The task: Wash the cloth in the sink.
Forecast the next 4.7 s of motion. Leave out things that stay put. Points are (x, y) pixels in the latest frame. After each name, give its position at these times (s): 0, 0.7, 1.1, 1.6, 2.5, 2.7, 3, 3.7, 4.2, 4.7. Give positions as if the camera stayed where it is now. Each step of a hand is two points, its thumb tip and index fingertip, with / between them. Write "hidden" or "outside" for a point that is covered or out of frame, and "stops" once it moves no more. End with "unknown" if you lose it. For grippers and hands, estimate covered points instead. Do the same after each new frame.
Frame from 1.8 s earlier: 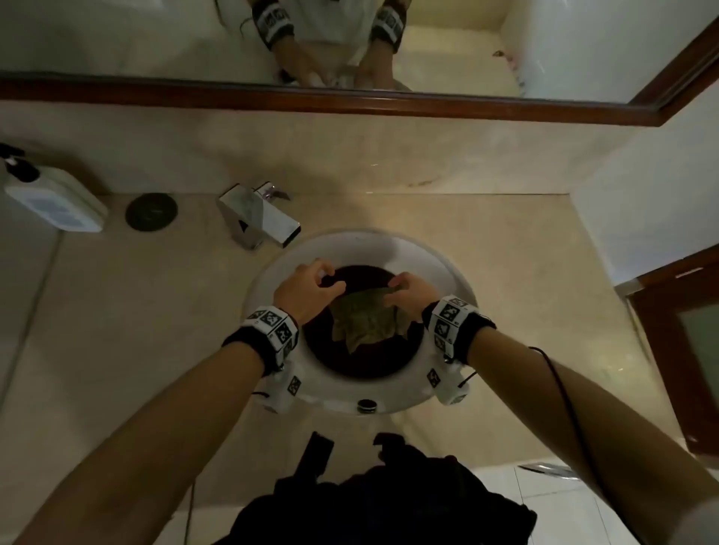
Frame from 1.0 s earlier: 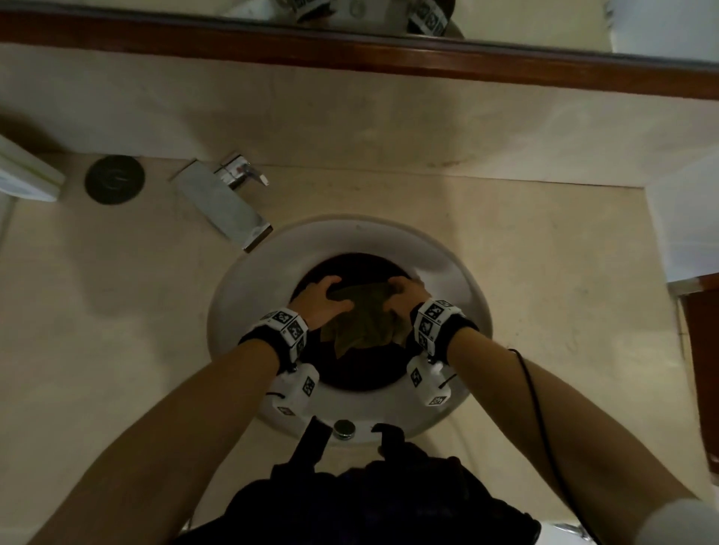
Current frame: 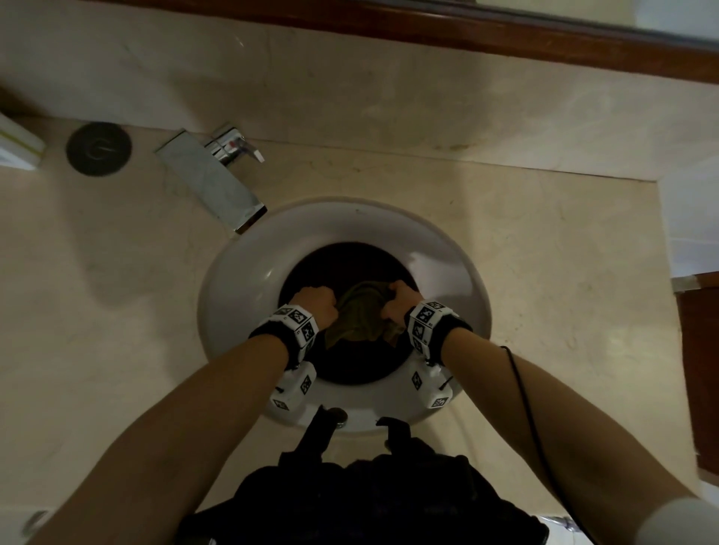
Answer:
olive green cloth: (362, 312) (359, 313) (356, 299) (318, 301) (140, 277) (108, 263) (58, 234) (11, 165) outside outside
left hand: (327, 312)/(330, 314) (335, 297)/(329, 296) (333, 275)/(329, 282) (285, 267)/(284, 273) (95, 236)/(102, 228) (57, 206)/(58, 195) outside outside outside outside
right hand: (384, 310)/(394, 284) (387, 301)/(386, 293) (384, 292)/(391, 297) (332, 279)/(333, 277) (141, 265)/(160, 261) (99, 235)/(110, 235) (30, 208)/(57, 214) outside/(5, 137) outside outside

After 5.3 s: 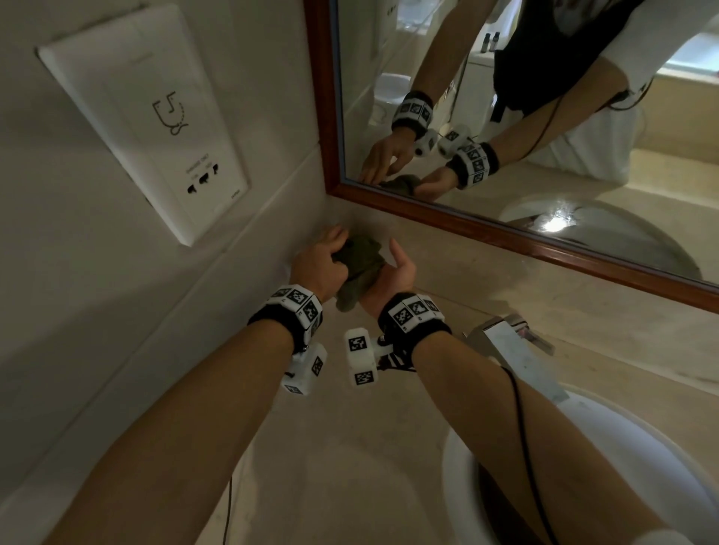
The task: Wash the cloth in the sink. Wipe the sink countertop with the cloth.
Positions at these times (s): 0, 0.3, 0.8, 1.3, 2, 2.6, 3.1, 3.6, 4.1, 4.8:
olive green cloth: (358, 267) (359, 268) (357, 268) (365, 272) (399, 317) (404, 366) (406, 416) (401, 396) (395, 367) (391, 388)
left hand: (334, 268)/(344, 231) (333, 269)/(345, 232) (333, 270)/(346, 231) (338, 275)/(346, 230) (375, 280)/(373, 287) (371, 336)/(373, 337) (400, 367)/(411, 342) (375, 363)/(375, 359) (351, 357)/(359, 349) (386, 407)/(393, 371)
right hand: (387, 238)/(354, 246) (387, 239)/(353, 246) (386, 239)/(350, 246) (395, 243)/(358, 253) (426, 283)/(405, 279) (428, 342)/(407, 334) (415, 383)/(399, 378) (417, 394)/(411, 387) (414, 365)/(406, 353) (408, 427)/(408, 385)

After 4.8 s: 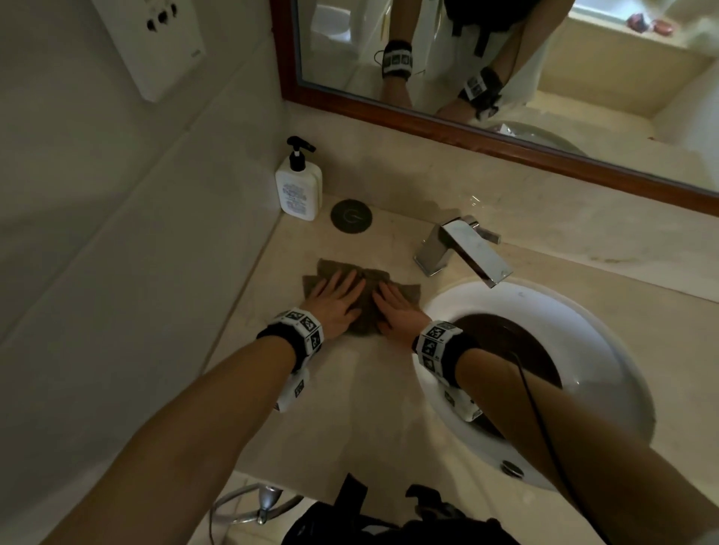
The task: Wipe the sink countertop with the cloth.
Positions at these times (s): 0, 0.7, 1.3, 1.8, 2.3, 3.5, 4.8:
olive green cloth: (361, 293) (367, 310) (361, 336) (367, 279) (362, 256) (330, 317) (346, 258)
left hand: (358, 309)/(362, 279) (362, 333)/(363, 303) (361, 358)/(353, 328) (361, 299)/(361, 272) (357, 274)/(357, 250) (330, 343)/(320, 313) (346, 280)/(340, 254)
right hand: (379, 323)/(376, 289) (381, 342)/(379, 307) (377, 377)/(364, 338) (370, 308)/(371, 281) (367, 277)/(366, 257) (340, 352)/(333, 327) (353, 288)/(353, 262)

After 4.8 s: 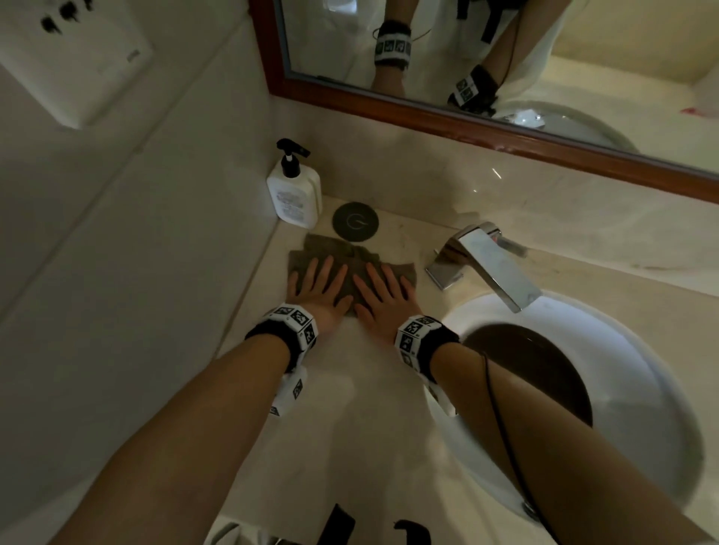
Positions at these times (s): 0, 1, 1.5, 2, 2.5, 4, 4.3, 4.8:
olive green cloth: (349, 271) (377, 270) (378, 238) (371, 251) (372, 321) (347, 296) (329, 346) (324, 409)
left hand: (350, 296)/(343, 265) (373, 289)/(371, 260) (371, 253)/(375, 228) (367, 268)/(368, 241) (371, 343)/(364, 308) (344, 318)/(341, 286) (326, 367)/(319, 330) (324, 435)/(311, 391)
right hand: (357, 305)/(357, 275) (377, 294)/(389, 272) (379, 254)/(390, 235) (373, 272)/(382, 252) (379, 354)/(383, 319) (354, 327)/(356, 295) (340, 389)/(336, 343) (334, 462)/(334, 412)

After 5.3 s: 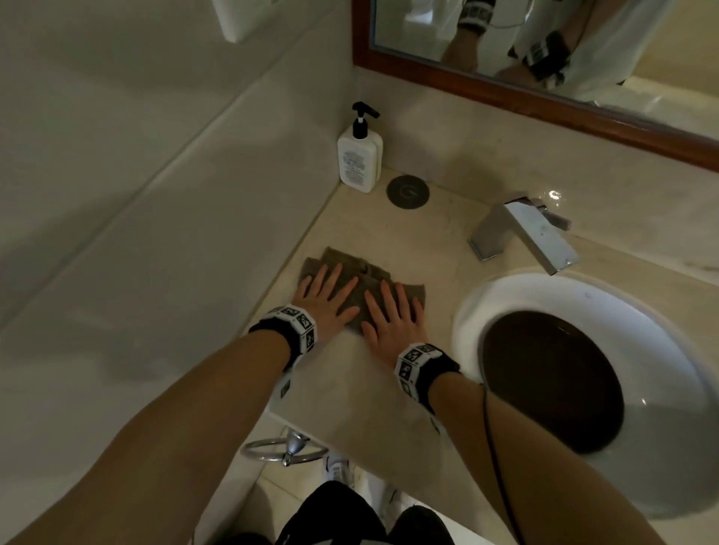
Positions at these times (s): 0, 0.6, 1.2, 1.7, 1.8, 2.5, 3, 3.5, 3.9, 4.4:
olive green cloth: (361, 287) (354, 256) (337, 316) (398, 315) (405, 306) (413, 296) (395, 327) (347, 345) (350, 325) (348, 268)
left hand: (356, 307)/(353, 276) (349, 278)/(346, 249) (335, 339)/(326, 305) (397, 338)/(391, 303) (404, 330)/(400, 295) (412, 315)/(412, 286) (393, 347)/(394, 314) (345, 371)/(349, 335) (349, 351)/(352, 316) (345, 288)/(345, 263)
right hand: (362, 321)/(367, 291) (357, 281)/(361, 254) (345, 346)/(346, 312) (406, 346)/(410, 313) (412, 338)/(418, 305) (417, 330)/(425, 297) (394, 359)/(407, 324) (348, 381)/(362, 344) (349, 359)/(360, 324) (357, 291)/(356, 265)

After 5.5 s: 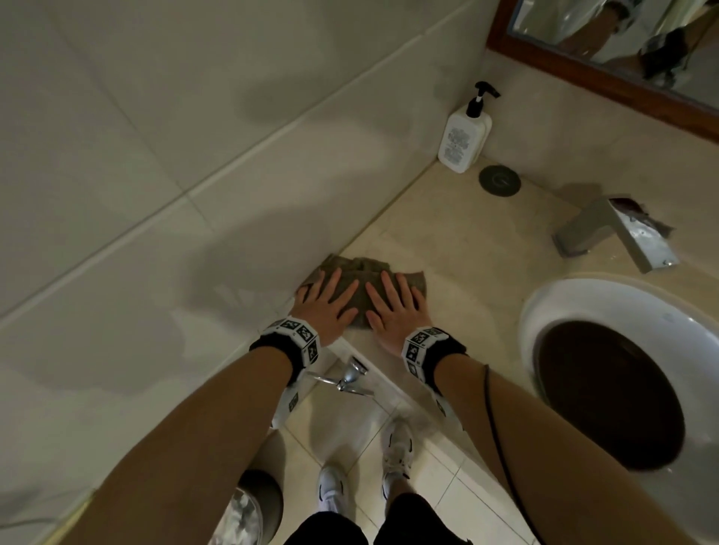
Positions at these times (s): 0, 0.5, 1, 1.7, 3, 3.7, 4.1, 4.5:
olive green cloth: (362, 288) (396, 309) (461, 276) (462, 266) (476, 331) (465, 288) (432, 330) (456, 382)
left hand: (354, 307)/(354, 278) (390, 329)/(394, 299) (457, 296)/(461, 269) (454, 287)/(458, 261) (477, 360)/(485, 330) (456, 301)/(461, 276) (422, 345)/(429, 316) (445, 399)/(454, 367)
right hand: (368, 310)/(369, 282) (402, 340)/(405, 309) (465, 305)/(469, 276) (468, 291)/(469, 264) (482, 375)/(491, 341) (468, 318)/(475, 290) (431, 364)/(442, 332) (451, 423)/(467, 387)

